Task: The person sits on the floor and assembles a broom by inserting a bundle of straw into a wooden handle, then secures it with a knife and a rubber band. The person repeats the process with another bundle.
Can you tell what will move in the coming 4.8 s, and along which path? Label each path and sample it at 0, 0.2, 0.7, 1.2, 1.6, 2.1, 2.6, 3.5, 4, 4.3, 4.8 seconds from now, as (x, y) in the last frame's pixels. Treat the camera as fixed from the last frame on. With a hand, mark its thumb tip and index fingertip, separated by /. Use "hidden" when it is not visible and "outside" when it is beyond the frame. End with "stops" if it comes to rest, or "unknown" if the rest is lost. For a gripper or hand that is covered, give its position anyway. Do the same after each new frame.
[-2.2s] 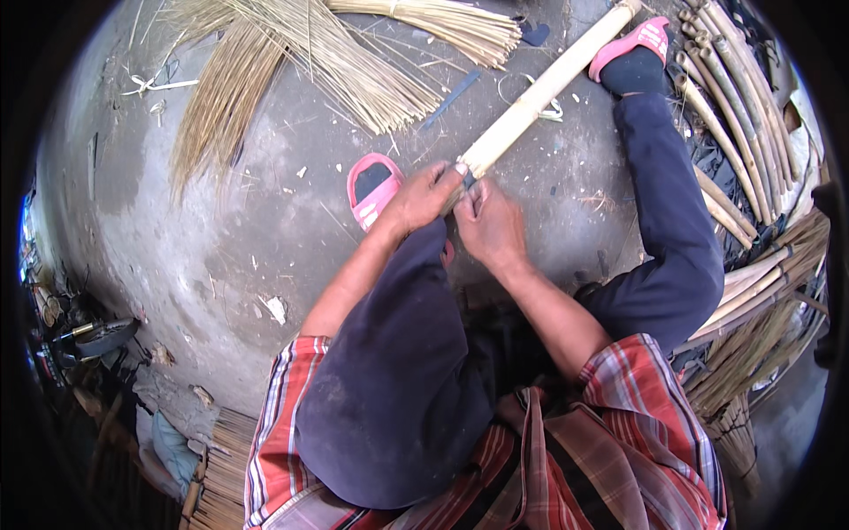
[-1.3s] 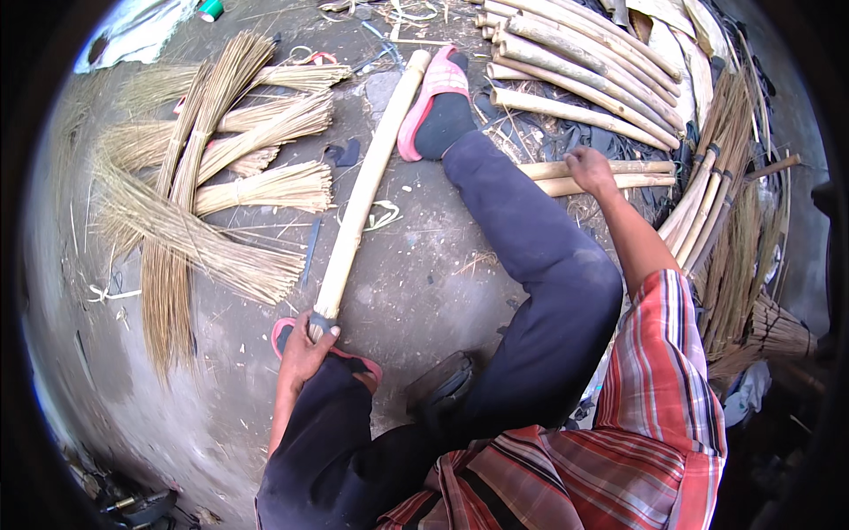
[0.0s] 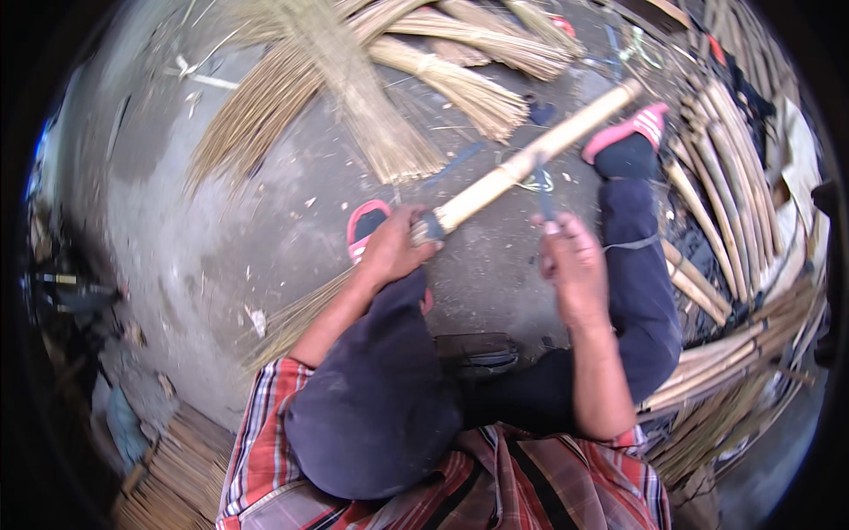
straw broom with wooden handle: (471, 200) (467, 204) (462, 206) (469, 202) (465, 213) (484, 232) (481, 223) (460, 193) (464, 200) (473, 225) (479, 199)
dark rubber strip: (547, 205) (437, 224) (449, 247) (460, 250) (458, 255) (449, 243) (440, 239) (438, 242) (447, 237) (451, 241) (441, 224)
left hand: (436, 247)/(419, 209) (440, 249)/(406, 200) (440, 249)/(420, 200) (436, 245)/(419, 225) (437, 260)/(429, 242) (458, 278)/(444, 253) (452, 268)/(436, 239) (428, 230)/(413, 218) (437, 265)/(432, 254) (454, 272)/(443, 277) (448, 249)/(425, 224)
right hand: (548, 225)/(535, 222) (448, 226)/(438, 231) (440, 220)/(438, 239) (464, 258)/(460, 273) (471, 268)/(477, 276) (466, 231)/(465, 221) (407, 202)/(429, 223) (456, 258)/(452, 275) (483, 257)/(485, 260) (450, 225)/(446, 202) (422, 196)/(449, 194)

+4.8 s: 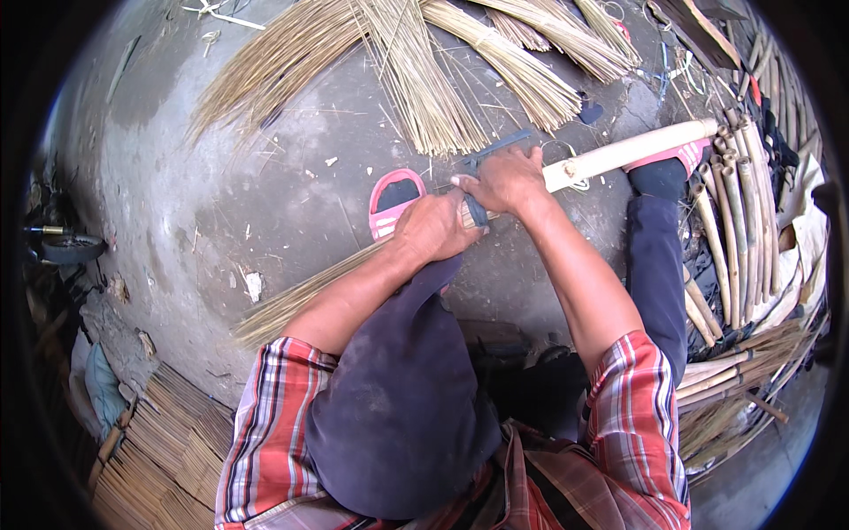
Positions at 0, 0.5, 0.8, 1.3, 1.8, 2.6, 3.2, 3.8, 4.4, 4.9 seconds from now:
straw broom with wooden handle: (517, 187) (506, 194) (502, 185) (498, 170) (532, 249) (508, 181) (511, 212) (503, 191) (501, 183) (508, 175)
dark rubber strip: (475, 207) (474, 212) (474, 211) (473, 203) (489, 257) (466, 198) (481, 230) (472, 207) stops
left hand: (479, 234)/(456, 203) (474, 228)/(451, 210) (473, 222)/(451, 200) (460, 210)/(448, 196) (492, 302)/(483, 286) (463, 221)/(455, 196) (484, 255)/(475, 250) (472, 226)/(456, 187) (467, 216)/(439, 196) (474, 187)/(460, 214)
right hand: (461, 174)/(486, 177) (493, 218)/(482, 231) (492, 203)/(482, 219) (516, 293)/(514, 311) (497, 233)/(500, 224) (479, 190)/(468, 205) (496, 232)/(490, 235) (485, 216)/(482, 229) (502, 257)/(502, 288) (493, 287)/(495, 302)

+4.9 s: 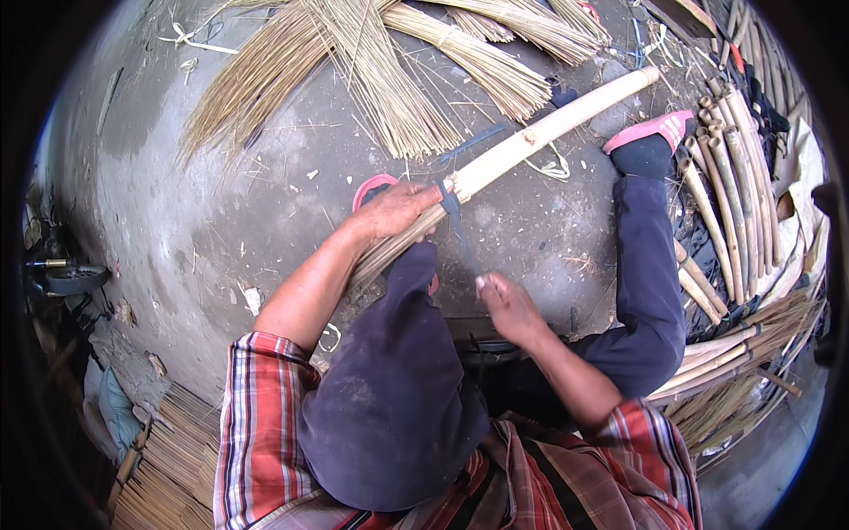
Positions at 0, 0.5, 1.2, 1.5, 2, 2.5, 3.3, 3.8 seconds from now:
straw broom with wooden handle: (483, 170) (486, 187) (493, 185) (490, 187) (488, 186) (483, 190) (501, 169) (569, 189)
dark rubber strip: (451, 205) (459, 211) (456, 207) (456, 210) (454, 206) (453, 208) (448, 205) (369, 190)
left hand: (448, 185)/(441, 213) (462, 206)/(459, 216) (468, 227)/(452, 206) (466, 223)/(450, 213) (464, 216)/(441, 208) (462, 224)/(444, 206) (462, 228)/(449, 203) (339, 189)/(361, 103)
right hand: (479, 282)/(482, 296) (474, 215)/(474, 215) (459, 188)/(465, 183) (475, 215)/(478, 217) (463, 233)/(473, 230) (473, 229)/(481, 220) (463, 196)/(449, 173) (706, 240)/(735, 221)

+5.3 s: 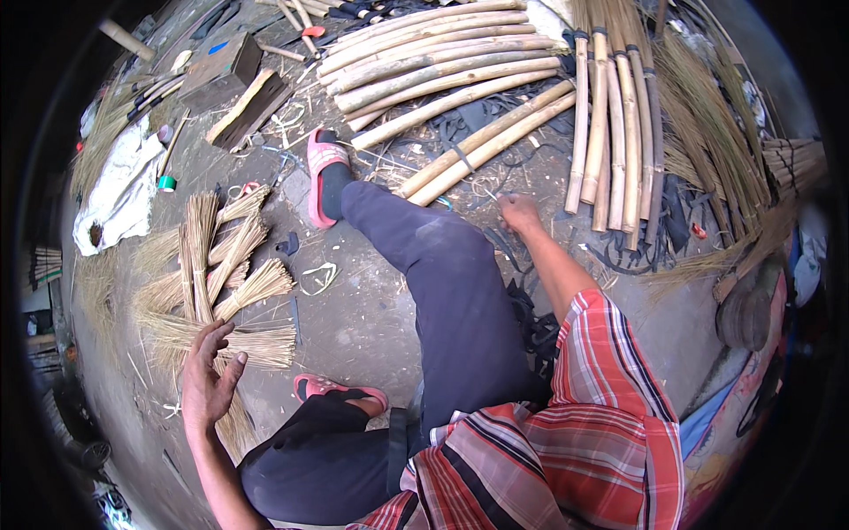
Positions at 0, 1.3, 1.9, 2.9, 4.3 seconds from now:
pale wooden handle: (491, 150) (420, 116) (246, 327) (307, 314) (293, 323)
thin bundle of straw: (219, 342) (219, 342) (219, 342) (219, 342) (206, 355)
left hand: (242, 359)/(228, 327) (235, 361)/(221, 334) (214, 403)/(187, 387) (332, 387)/(328, 382) (264, 348)/(264, 344)
right hand: (496, 194)/(499, 207) (387, 123)/(374, 133) (332, 225)/(317, 215) (262, 337)/(264, 314) (241, 331)/(247, 312)

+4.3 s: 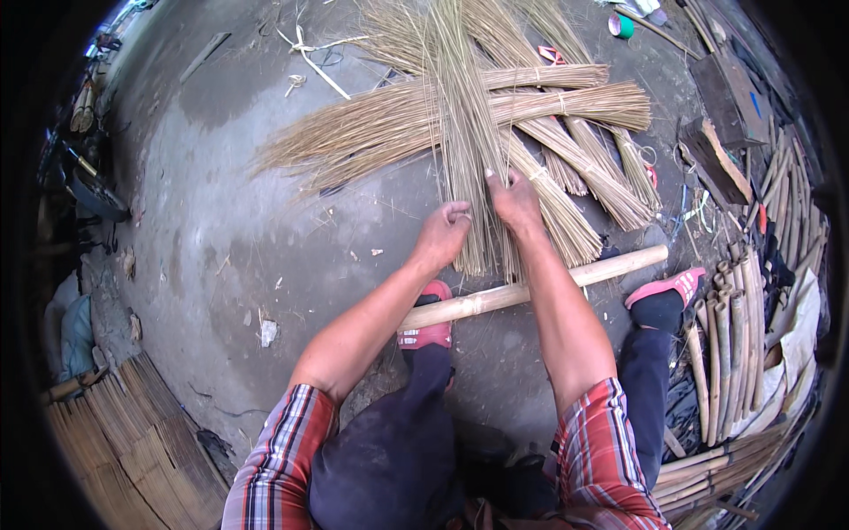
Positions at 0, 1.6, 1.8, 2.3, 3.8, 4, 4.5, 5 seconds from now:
thin bundle of straw: (467, 146) (205, 136) (85, 210) (218, 166) (170, 180) (183, 184) (244, 173) (263, 161)
left hand: (469, 218)/(467, 207) (415, 173)/(452, 170) (241, 175)/(298, 186) (360, 181)/(369, 189) (298, 186)/(327, 217) (333, 198)/(351, 226) (418, 209)/(436, 246) (424, 217)/(431, 259)
right hand: (486, 177)/(505, 175) (446, 241)/(446, 214) (413, 237)/(423, 187) (520, 231)/(516, 223) (471, 253)/(480, 225) (504, 249)/(499, 235) (462, 280)/(482, 239) (454, 294)/(455, 268)

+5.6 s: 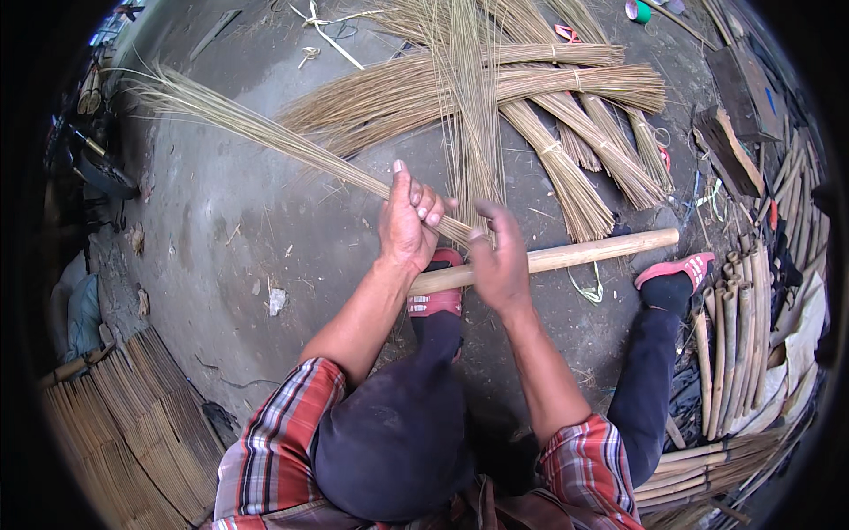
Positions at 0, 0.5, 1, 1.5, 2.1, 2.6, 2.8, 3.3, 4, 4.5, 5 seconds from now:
pale wooden handle: (547, 260) (554, 257) (535, 212) (545, 206) (555, 215) (582, 242) (591, 248) (593, 252) (592, 255) (589, 255) (590, 248)
thin bundle of straw: (318, 159) (522, 123) (470, 80) (308, 186) (275, 172) (337, 275) (341, 339) (318, 355) (295, 377) (287, 387) (496, 295)
left hand: (393, 160)/(412, 199) (434, 293)/(423, 266) (396, 191)/(406, 173) (435, 161)/(432, 141) (460, 183)/(444, 141) (483, 258)/(470, 221) (499, 308)/(485, 278) (504, 312)/(491, 304) (504, 319)/(500, 303) (506, 318)/(500, 301) (499, 318)/(493, 298)
right hand: (466, 224)/(481, 192) (517, 232)/(519, 235) (520, 188)/(527, 185) (443, 186)/(445, 150) (463, 208)/(462, 159) (496, 259)/(493, 239) (506, 279)/(503, 267) (521, 285)/(509, 283) (521, 270)/(511, 272) (512, 271)/(507, 268) (504, 273)/(507, 267)

